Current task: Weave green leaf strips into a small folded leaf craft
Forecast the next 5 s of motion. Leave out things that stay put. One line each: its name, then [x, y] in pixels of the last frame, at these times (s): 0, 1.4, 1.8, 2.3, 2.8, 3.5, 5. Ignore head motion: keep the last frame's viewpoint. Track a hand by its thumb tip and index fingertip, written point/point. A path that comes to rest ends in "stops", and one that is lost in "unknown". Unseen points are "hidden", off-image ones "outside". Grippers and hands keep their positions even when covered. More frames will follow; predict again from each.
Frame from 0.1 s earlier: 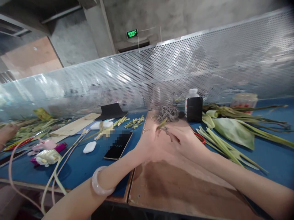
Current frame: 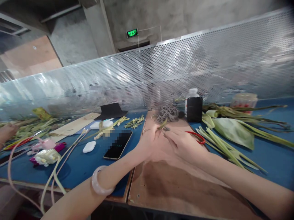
folded green leaf strip bundle: [162, 126] [168, 136] [168, 134] [166, 134] [164, 132] [162, 128] [164, 133]
left hand: [161, 130]/[164, 130] [167, 140]/[169, 143] [166, 137]/[169, 142] [164, 135]/[166, 140] [164, 134]/[164, 144] [159, 128]/[160, 135] [165, 136]/[160, 146]
right hand: [171, 138]/[162, 138] [170, 131]/[176, 140] [171, 129]/[170, 135] [170, 132]/[165, 136] [169, 132]/[166, 137] [167, 136]/[162, 137] [168, 132]/[166, 132]

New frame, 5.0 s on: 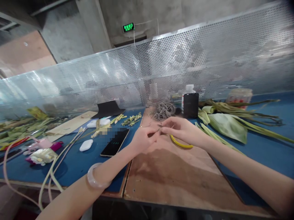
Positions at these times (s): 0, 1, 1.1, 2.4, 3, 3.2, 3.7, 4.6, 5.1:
folded green leaf strip bundle: [159, 130] hidden hidden [160, 137] stops
left hand: [160, 132]/[155, 142] [158, 132]/[160, 131] [159, 133]/[162, 133] [162, 142]/[162, 143] [163, 143]/[163, 143] [163, 143]/[162, 144] [164, 145]/[161, 145] [162, 140]/[160, 145] [162, 138]/[161, 144]
right hand: [162, 129]/[161, 129] [160, 133]/[164, 140] [159, 134]/[164, 140] [165, 139]/[162, 142] [164, 139]/[162, 141] [164, 141]/[163, 143] [162, 138]/[157, 141] [163, 139]/[163, 140] [162, 139]/[164, 140]

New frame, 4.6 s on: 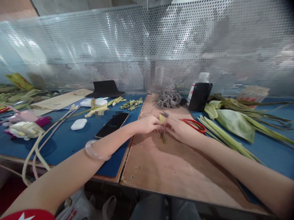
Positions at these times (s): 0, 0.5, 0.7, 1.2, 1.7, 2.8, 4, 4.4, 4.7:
left hand: [165, 129]/[161, 133] [166, 127]/[163, 132] [166, 126]/[163, 132] [165, 128]/[163, 130] [164, 129]/[162, 132] [164, 128]/[165, 128] [162, 129]/[162, 129] [161, 131]/[161, 131] [162, 131]/[162, 132]

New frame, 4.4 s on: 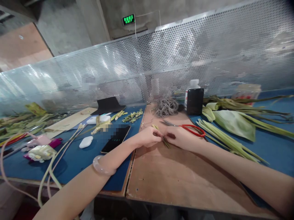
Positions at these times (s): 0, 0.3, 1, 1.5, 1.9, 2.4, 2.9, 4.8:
folded green leaf strip bundle: [162, 136] [162, 136] [166, 141] [164, 133] [164, 133] [164, 133] [163, 134] [162, 135]

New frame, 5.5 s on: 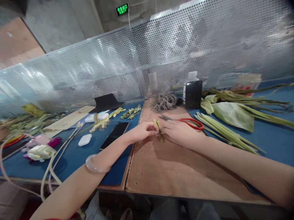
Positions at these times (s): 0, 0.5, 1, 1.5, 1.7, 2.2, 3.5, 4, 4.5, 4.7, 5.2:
folded green leaf strip bundle: [159, 130] [159, 129] [160, 127] [159, 126] [159, 126] [158, 128] [160, 127] [160, 125] [160, 124] [160, 124] [162, 127]
left hand: [159, 133]/[158, 134] [158, 132]/[157, 133] [152, 132]/[155, 133] [151, 132]/[154, 133] [152, 131]/[153, 132] [158, 135]/[155, 134] [158, 133]/[158, 135] [155, 129]/[156, 131] [155, 128]/[155, 131] [156, 128]/[155, 130] [157, 130]/[156, 130]
right hand: [165, 134]/[163, 133] [167, 136]/[165, 136] [169, 135]/[169, 136] [171, 135]/[168, 134] [170, 134]/[166, 133] [164, 136]/[162, 130] [165, 135]/[161, 133] [165, 134]/[166, 134] [167, 134]/[166, 133] [167, 131]/[166, 129] [168, 125]/[165, 123]

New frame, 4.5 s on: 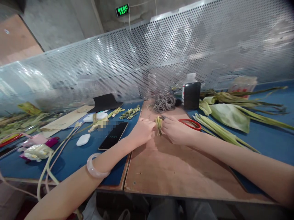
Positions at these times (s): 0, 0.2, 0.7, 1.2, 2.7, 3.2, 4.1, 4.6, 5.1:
folded green leaf strip bundle: [159, 125] [159, 125] [161, 127] stops
left hand: [154, 129]/[154, 131] [155, 128]/[154, 130] [156, 130]/[155, 130] [161, 134]/[160, 135] [163, 133]/[162, 134] [158, 124]/[159, 127] [158, 125]/[158, 122] [159, 127]/[161, 125] [159, 125]/[158, 126]
right hand: [166, 134]/[164, 133] [166, 131]/[165, 130] [167, 126]/[164, 123] [169, 129]/[171, 136] [165, 130]/[167, 135] [163, 126]/[163, 133] [164, 126]/[162, 127] [166, 127]/[166, 127] [165, 127]/[166, 128]

